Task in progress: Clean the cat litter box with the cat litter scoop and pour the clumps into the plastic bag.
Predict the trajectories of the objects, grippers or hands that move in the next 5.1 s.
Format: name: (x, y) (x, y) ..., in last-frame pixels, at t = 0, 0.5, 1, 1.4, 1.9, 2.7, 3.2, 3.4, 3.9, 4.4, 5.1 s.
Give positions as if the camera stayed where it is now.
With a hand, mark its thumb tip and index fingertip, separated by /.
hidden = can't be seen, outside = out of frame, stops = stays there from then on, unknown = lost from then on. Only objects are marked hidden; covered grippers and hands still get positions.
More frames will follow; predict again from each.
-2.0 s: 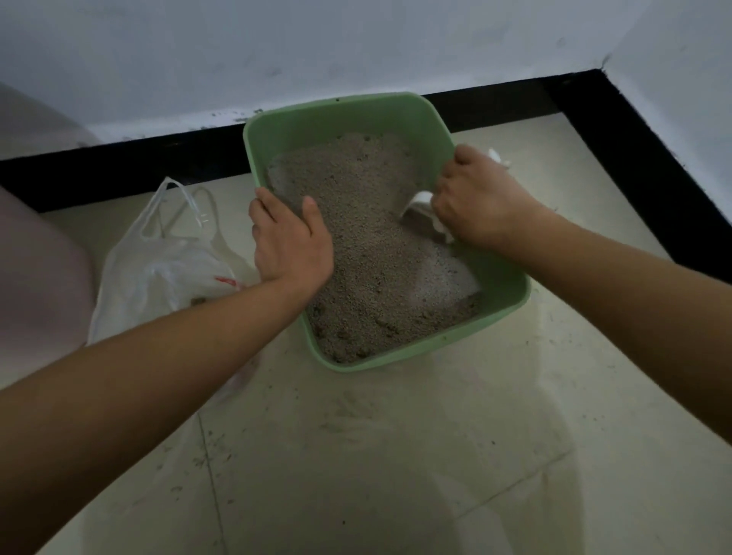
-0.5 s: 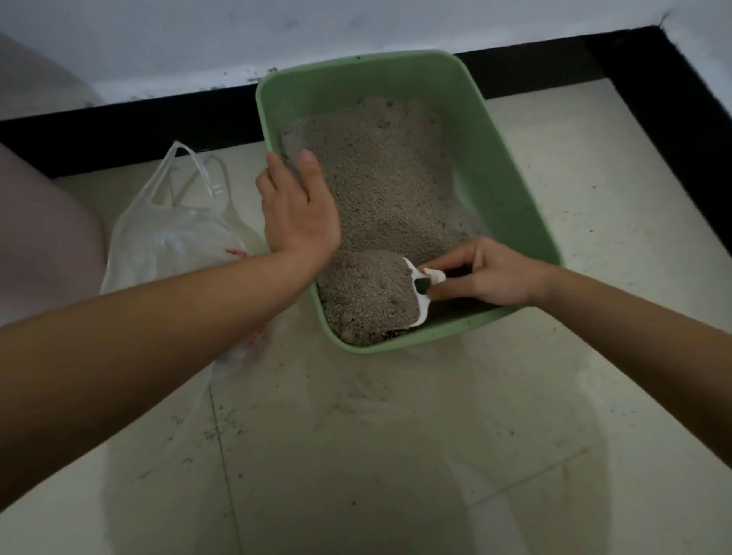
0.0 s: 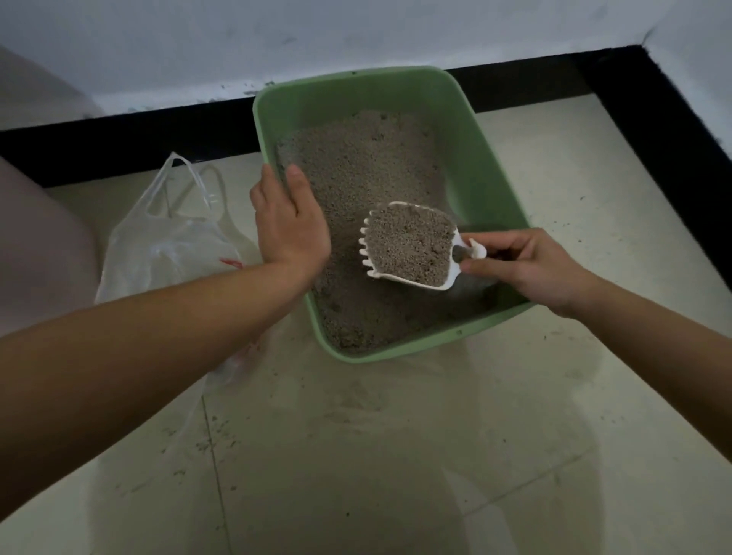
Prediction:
white slotted litter scoop: (417, 246) (426, 235) (429, 242) (402, 266) (378, 285) (223, 257) (293, 189) (374, 228) (457, 278) (411, 295) (380, 304)
translucent white plastic bag with red print: (169, 266) (169, 266) (169, 266) (169, 266) (169, 266) (181, 315) (175, 321) (179, 331) (168, 279) stops
left hand: (289, 167)/(262, 161) (290, 168)/(264, 159) (297, 228)/(271, 193) (285, 228)/(272, 197) (273, 227)/(275, 204) (115, 254)/(89, 217) (139, 232)/(119, 209) (213, 193)/(200, 188) (297, 194)/(261, 182) (293, 199)/(263, 179) (286, 198)/(263, 180)
right hand: (467, 270)/(453, 239) (471, 254)/(461, 230) (476, 253)/(464, 237) (447, 272)/(436, 262) (422, 286)/(407, 272) (261, 257)/(268, 257) (334, 197)/(332, 152) (410, 221)/(406, 201) (477, 268)/(458, 249) (424, 285)/(425, 285) (424, 300)/(405, 284)

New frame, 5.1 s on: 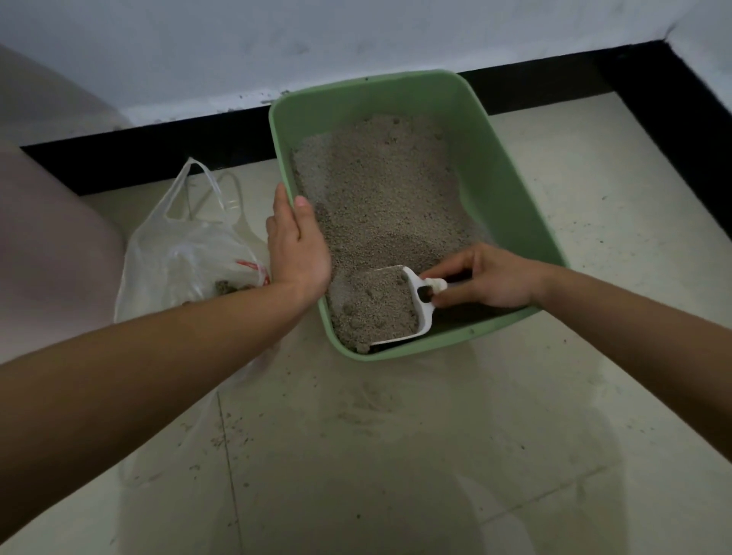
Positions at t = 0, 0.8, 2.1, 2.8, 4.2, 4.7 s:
white slotted litter scoop: (391, 304) (411, 239) (387, 294) (385, 282) (393, 189) (338, 175)
left hand: (298, 199)/(277, 183) (284, 195)/(295, 205) (295, 218)/(304, 253) (260, 215)/(263, 237) (267, 188)/(266, 209) (289, 198)/(282, 183)
right hand: (436, 300)/(416, 284) (455, 256)/(445, 237) (435, 298)/(421, 281) (433, 291)/(419, 270) (413, 211)/(430, 200) (369, 186)/(376, 166)

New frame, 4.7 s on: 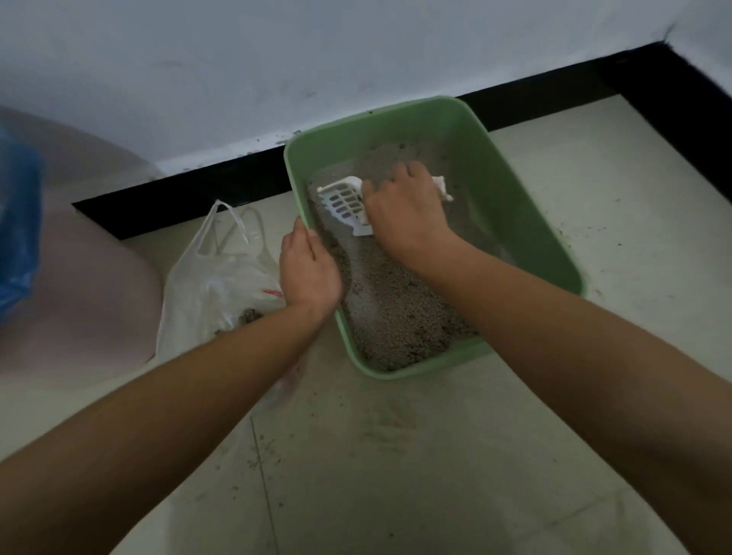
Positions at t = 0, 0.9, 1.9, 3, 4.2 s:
white slotted litter scoop: (350, 204) (434, 238) (402, 253) (407, 312) (407, 299)
left hand: (306, 230)/(299, 215) (307, 234)/(320, 246) (306, 232)/(317, 239) (306, 232)/(318, 246) (304, 233)/(314, 240)
right hand: (380, 212)/(385, 192) (458, 234)/(447, 206) (430, 257)/(421, 235) (429, 301)/(422, 282) (423, 297)/(420, 288)

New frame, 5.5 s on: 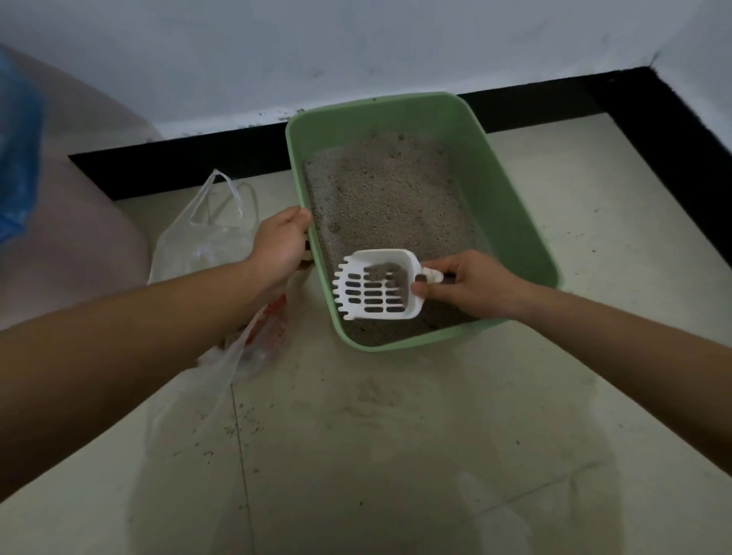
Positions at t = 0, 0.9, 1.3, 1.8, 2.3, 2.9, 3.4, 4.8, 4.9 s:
white slotted litter scoop: (383, 284) (387, 277) (357, 237) (213, 255) (274, 196) (214, 263) (305, 201) (385, 304) (381, 306)
translucent white plastic bag with red print: (212, 263) (212, 263) (213, 311) (217, 313) (218, 309) (215, 314) (212, 311) (207, 272) (207, 272)
left hand: (305, 209)/(325, 219) (294, 199)/(303, 210) (205, 220)/(198, 204) (169, 233)/(168, 204) (193, 227)/(186, 202) (178, 227)/(171, 201) (191, 207)/(182, 191) (302, 214)/(304, 209) (301, 213)/(300, 205)
right hand: (414, 284)/(408, 279) (418, 281)/(411, 274) (392, 246)/(394, 248) (260, 249)/(227, 214) (300, 197)/(311, 187) (267, 262)/(226, 233) (341, 202)/(340, 179) (397, 292)/(421, 292) (389, 300)/(416, 300)

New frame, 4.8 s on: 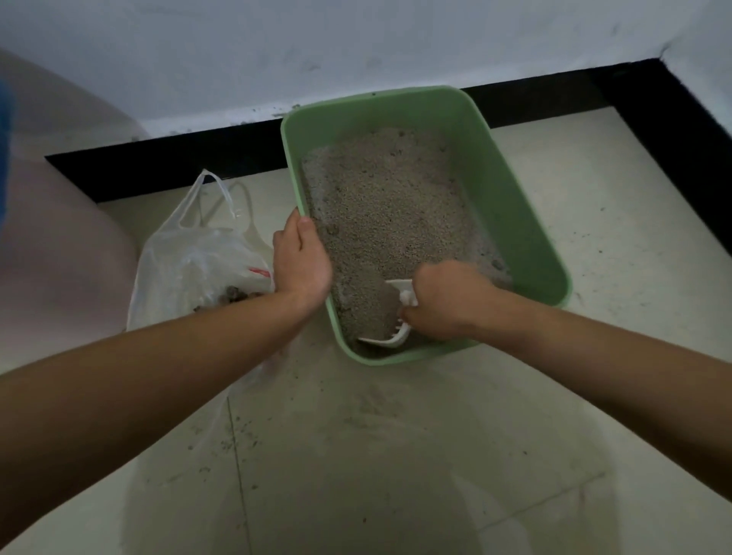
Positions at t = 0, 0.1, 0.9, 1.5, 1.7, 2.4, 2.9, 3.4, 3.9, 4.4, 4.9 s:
white slotted litter scoop: (388, 312) (383, 315) (354, 254) (345, 192) (352, 200) (396, 206) (397, 228) (381, 273) (380, 271) (380, 266) (375, 269)
left hand: (299, 217)/(301, 211) (298, 217)/(297, 207) (296, 221)/(294, 210) (300, 221)/(295, 209) (299, 219)/(294, 206) (301, 214)/(313, 214) (302, 236)/(314, 255) (292, 243)/(318, 244) (295, 242)/(318, 244) (288, 252)/(310, 238) (290, 249)/(306, 235)
right hand: (401, 299)/(426, 301) (392, 308)/(421, 309) (354, 267)/(360, 280) (339, 204)/(351, 230) (349, 213)/(360, 235) (412, 241)/(424, 251) (426, 258)/(428, 261) (420, 281)/(413, 276) (421, 283)/(417, 279) (410, 280)/(417, 275) (414, 293)/(403, 258)

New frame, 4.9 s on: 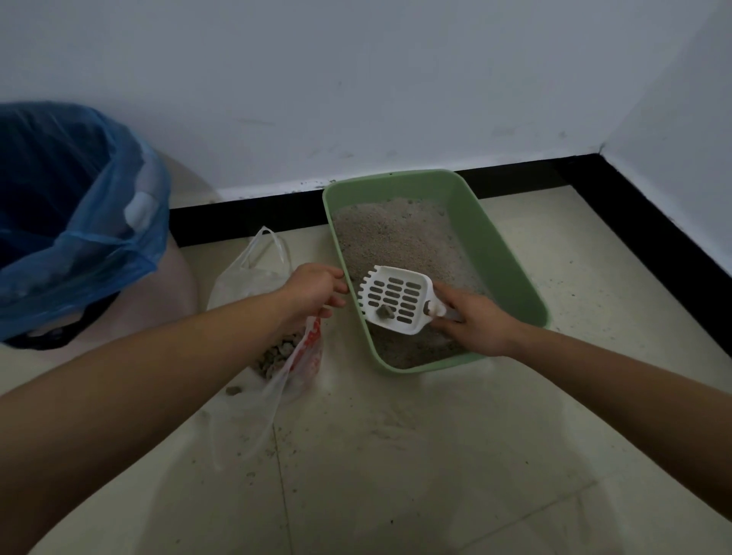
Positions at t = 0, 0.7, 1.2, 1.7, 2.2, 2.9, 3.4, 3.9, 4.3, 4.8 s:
white slotted litter scoop: (399, 300) (283, 295) (406, 246) (377, 216) (370, 258) (379, 233) (360, 235) (360, 234) (414, 250) (396, 239)
translucent white plastic bag with red print: (265, 355) (257, 345) (259, 346) (265, 326) stops
left hand: (334, 284)/(344, 274) (234, 273)/(223, 253) (275, 243)/(265, 233) (331, 223)/(340, 231) (328, 228)/(332, 222) (329, 227)/(331, 217) (332, 227)/(333, 222) (344, 258)/(355, 262) (348, 275)/(347, 267) (347, 277)/(342, 272)
right hand: (430, 318)/(421, 292) (337, 310)/(310, 272) (426, 248)/(435, 250) (404, 227)/(401, 218) (409, 262)/(381, 249) (406, 229)/(400, 223) (384, 234)/(386, 228) (384, 243)/(388, 228) (432, 248)/(432, 231) (422, 237)/(429, 225)

